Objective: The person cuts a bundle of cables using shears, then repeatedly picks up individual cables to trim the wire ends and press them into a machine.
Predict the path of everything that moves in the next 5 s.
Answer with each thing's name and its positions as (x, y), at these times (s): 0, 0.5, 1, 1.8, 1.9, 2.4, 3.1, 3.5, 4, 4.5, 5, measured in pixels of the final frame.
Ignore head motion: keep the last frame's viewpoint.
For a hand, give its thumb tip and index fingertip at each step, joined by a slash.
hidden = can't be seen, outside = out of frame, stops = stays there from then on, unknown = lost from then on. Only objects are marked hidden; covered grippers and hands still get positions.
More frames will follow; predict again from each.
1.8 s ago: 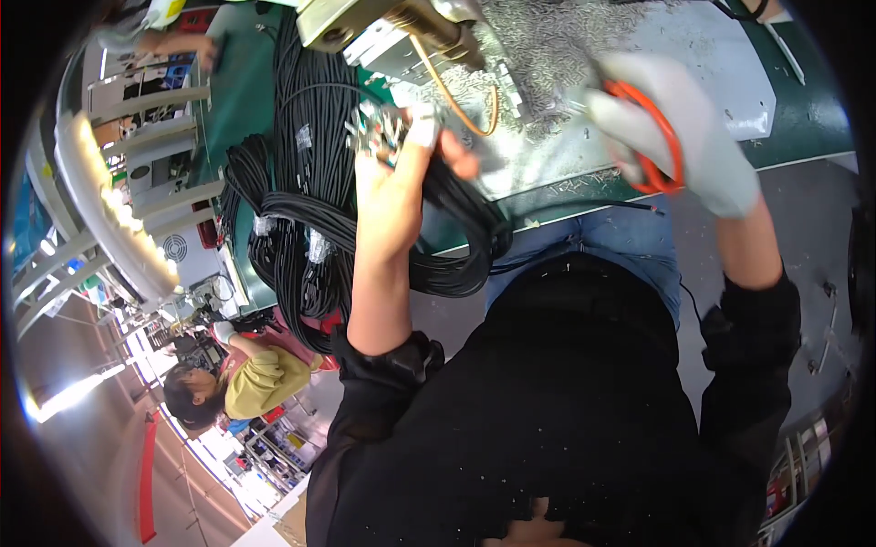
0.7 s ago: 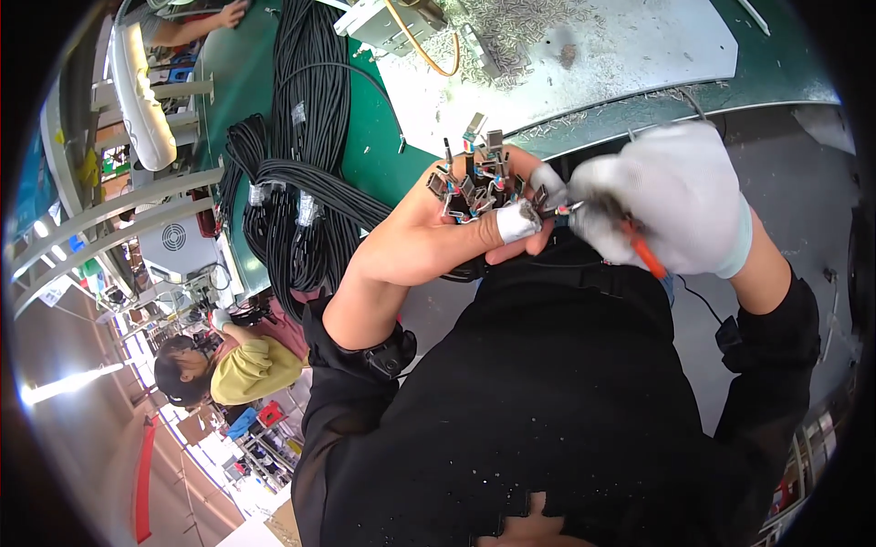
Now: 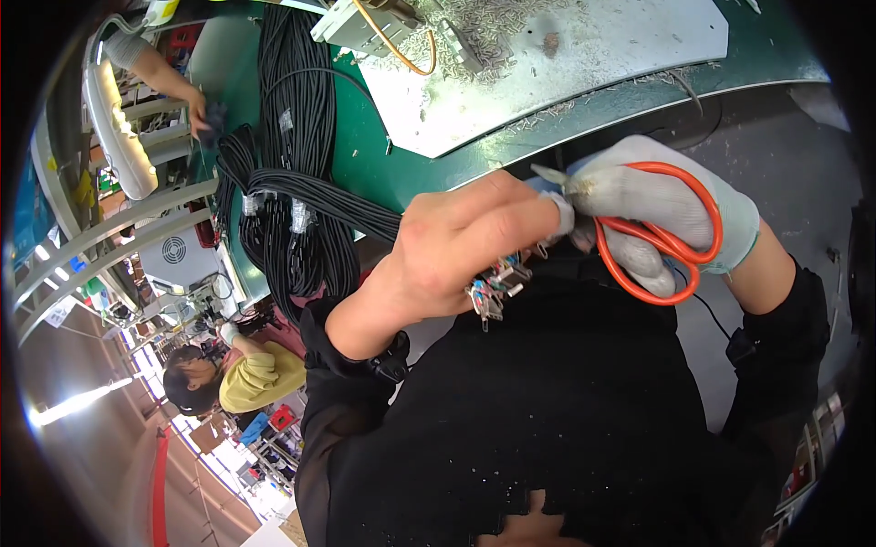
orange-handled shears: (643, 226) (573, 187) (582, 229) (554, 209) (561, 208) (549, 51) (498, 23) stops
bundle of black cables with metal connectors: (383, 224) (349, 216) (361, 222) (369, 230) (370, 228) (434, 210) (428, 168) (434, 182) (433, 194) stops
left hand: (528, 242)/(551, 204) (495, 183)/(475, 164) (512, 185)/(486, 154) (505, 174)/(481, 148) (510, 171)/(488, 151) (430, 58)/(422, 70) (438, 51)/(429, 55) (440, 68)/(432, 70) (434, 54)/(426, 59) stops
right hand: (581, 188)/(596, 239) (547, 180)/(550, 148) (540, 208)/(540, 188) (534, 182)/(538, 164) (532, 183)/(541, 169) (495, 34)/(525, 63) (471, 36)/(479, 42) (464, 33)/(482, 52) (453, 21)/(489, 55) stops

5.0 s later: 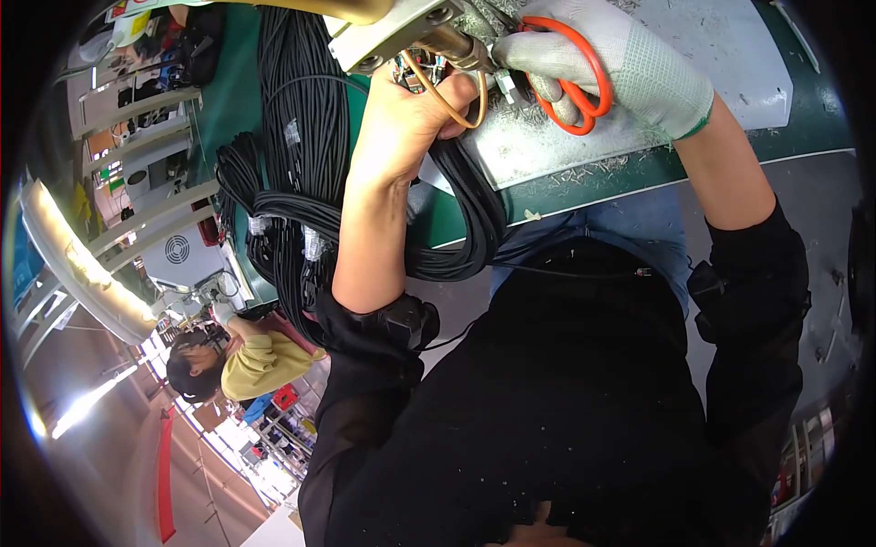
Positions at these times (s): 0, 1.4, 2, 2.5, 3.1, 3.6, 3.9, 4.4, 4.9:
orange-handled shears: (561, 68) (667, 300) (639, 269) (654, 293) (627, 281) (626, 274) (642, 128) (562, 71) (563, 67)
bundle of black cables with metal connectors: (468, 249) (414, 281) (410, 288) (430, 296) (425, 291) (403, 280) (475, 262) (465, 238) (468, 243)
left hand: (480, 79)/(469, 82) (576, 285)/(585, 276) (574, 238)/(568, 209) (594, 236)/(593, 213) (578, 241)/(562, 218) (546, 209)/(538, 196) (461, 99)/(458, 103) (476, 87)/(469, 73) (473, 96)/(468, 96)
right hand: (513, 52)/(552, 97) (625, 274)/(627, 301) (637, 245)/(645, 211) (631, 272)/(629, 250) (630, 252)/(630, 224) (596, 254)/(601, 253) (601, 103)/(606, 113) (527, 85)/(533, 85) (513, 71)/(519, 67)

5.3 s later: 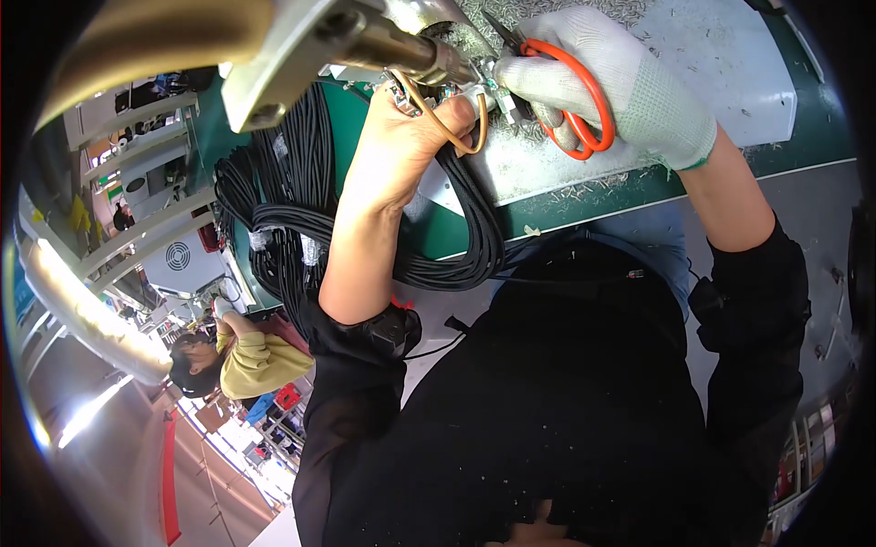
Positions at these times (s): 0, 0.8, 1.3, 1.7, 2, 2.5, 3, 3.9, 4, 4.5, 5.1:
orange-handled shears: (564, 88) (558, 87) (558, 86) (671, 200) (610, 261) (681, 337) (649, 303) (629, 312) (625, 300) (648, 345) (632, 121)
bundle of black cables with metal connectors: (468, 263) (469, 269) (469, 272) (447, 305) (390, 292) (444, 322) (428, 313) (427, 315) (432, 315) (424, 313) (472, 271)
left hand: (473, 95)/(469, 92) (471, 90)/(468, 91) (470, 94)/(468, 99) (466, 209)/(459, 170) (541, 266)/(534, 214) (595, 306)/(603, 301) (589, 269)/(580, 228) (581, 260)/(563, 237) (581, 255)/(566, 231) (557, 236)/(547, 224) (466, 104)/(456, 104)
right hand: (508, 97)/(544, 101) (509, 74)/(548, 115) (505, 76)/(544, 114) (628, 182)/(641, 174) (564, 249)/(569, 244) (639, 324)/(645, 342) (642, 280)/(663, 261) (627, 274)/(631, 253) (628, 267)/(630, 246) (593, 314)/(593, 290) (577, 84)/(594, 116)

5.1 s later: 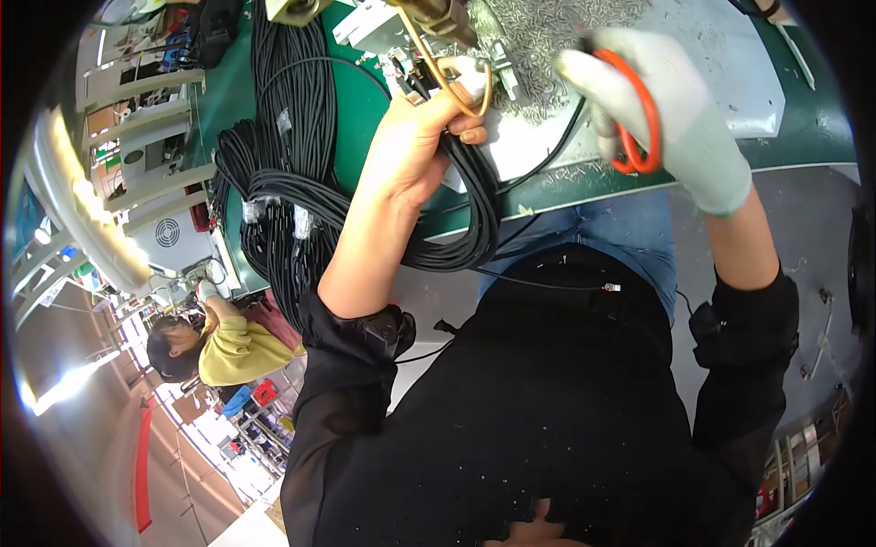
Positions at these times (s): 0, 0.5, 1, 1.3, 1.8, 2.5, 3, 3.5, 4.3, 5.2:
orange-handled shears: (627, 103) (568, 69) (565, 69) (562, 70) (567, 68) (716, 243) (583, 237) (660, 277) (606, 254) (603, 264)
bundle of black cables with metal connectors: (465, 243) (460, 230) (463, 230) (467, 230) (465, 227) (440, 260) (382, 266) (403, 276) (403, 272) (395, 271)
left hand: (472, 82)/(463, 82) (475, 74)/(470, 69) (479, 79)/(477, 78) (473, 87)/(473, 93) (470, 82)/(475, 83) (401, 134)/(429, 131) (493, 201)/(520, 180) (560, 240)/(551, 203) (549, 211)/(538, 190) (542, 209)/(528, 186)
right hand: (577, 64)/(591, 99) (518, 58)/(557, 98) (505, 56)/(540, 89) (509, 55)/(542, 89) (509, 56)/(530, 80) (718, 196)/(703, 192) (531, 223)/(521, 214) (619, 229)/(615, 241) (611, 228)/(611, 196) (580, 245)/(588, 224)

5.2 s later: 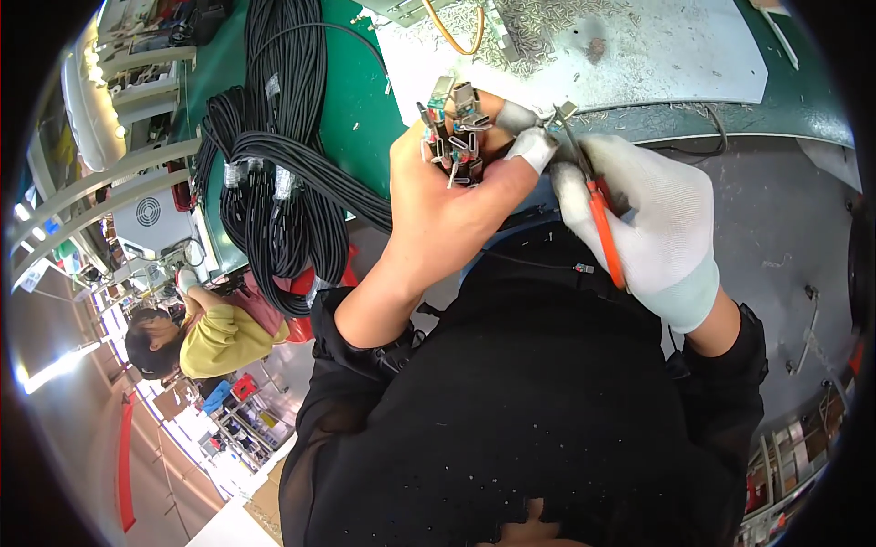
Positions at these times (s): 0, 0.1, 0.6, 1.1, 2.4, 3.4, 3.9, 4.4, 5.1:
orange-handled shears: (597, 202) (590, 198) (624, 122) (553, 26) (540, 25) (544, 23) (566, 45) (474, 200) (638, 194)
bundle of black cables with metal connectors: (378, 211) (382, 215) (436, 216) (437, 180) (439, 192) (437, 186) (436, 200) (350, 203) (383, 207)
left hand: (532, 148)/(517, 123) (533, 151)/(518, 127) (464, 81)/(465, 83) (471, 38)/(456, 42) (459, 47)/(452, 34) (465, 47)/(451, 40) (423, 64)/(430, 59) (427, 103)/(458, 95) (547, 197)/(539, 142)
right hand: (572, 183)/(579, 162) (578, 161)/(585, 141) (572, 102)/(569, 117) (506, 14)/(531, 39) (488, 8)/(514, 33) (491, 9)/(516, 36) (526, 21)/(542, 53) (470, 176)/(475, 144) (605, 131)/(597, 176)

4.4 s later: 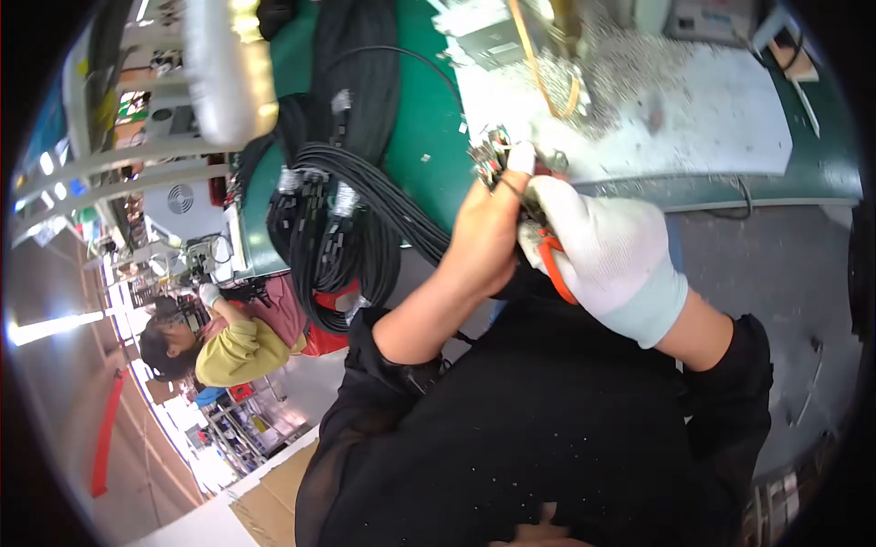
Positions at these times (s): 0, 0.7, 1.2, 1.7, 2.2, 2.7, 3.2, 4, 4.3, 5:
orange-handled shears: (550, 253) (688, 263) (698, 323) (666, 257) (660, 273) (670, 289) (670, 278) (635, 107) stops
bundle of black cables with metal connectors: (427, 238) (477, 251) (496, 256) (470, 236) (488, 253) (513, 258) (489, 259) (519, 232) (521, 225) (517, 231)
left hand: (515, 156)/(539, 151) (614, 258)/(617, 211) (606, 344)/(649, 333) (615, 222)/(608, 208) (622, 231)/(617, 204) (644, 242)/(642, 218) (623, 224)/(609, 210) (560, 97)/(547, 101) (558, 94)/(545, 97) (553, 99)/(547, 107)
right hand: (549, 231)/(557, 203) (669, 209)/(659, 246) (667, 320)/(684, 340) (648, 237)/(666, 202) (660, 247)/(667, 218) (652, 267)/(655, 250) (647, 258)/(656, 256) (598, 104)/(609, 102) (597, 89)/(605, 108) (592, 84)/(607, 110)

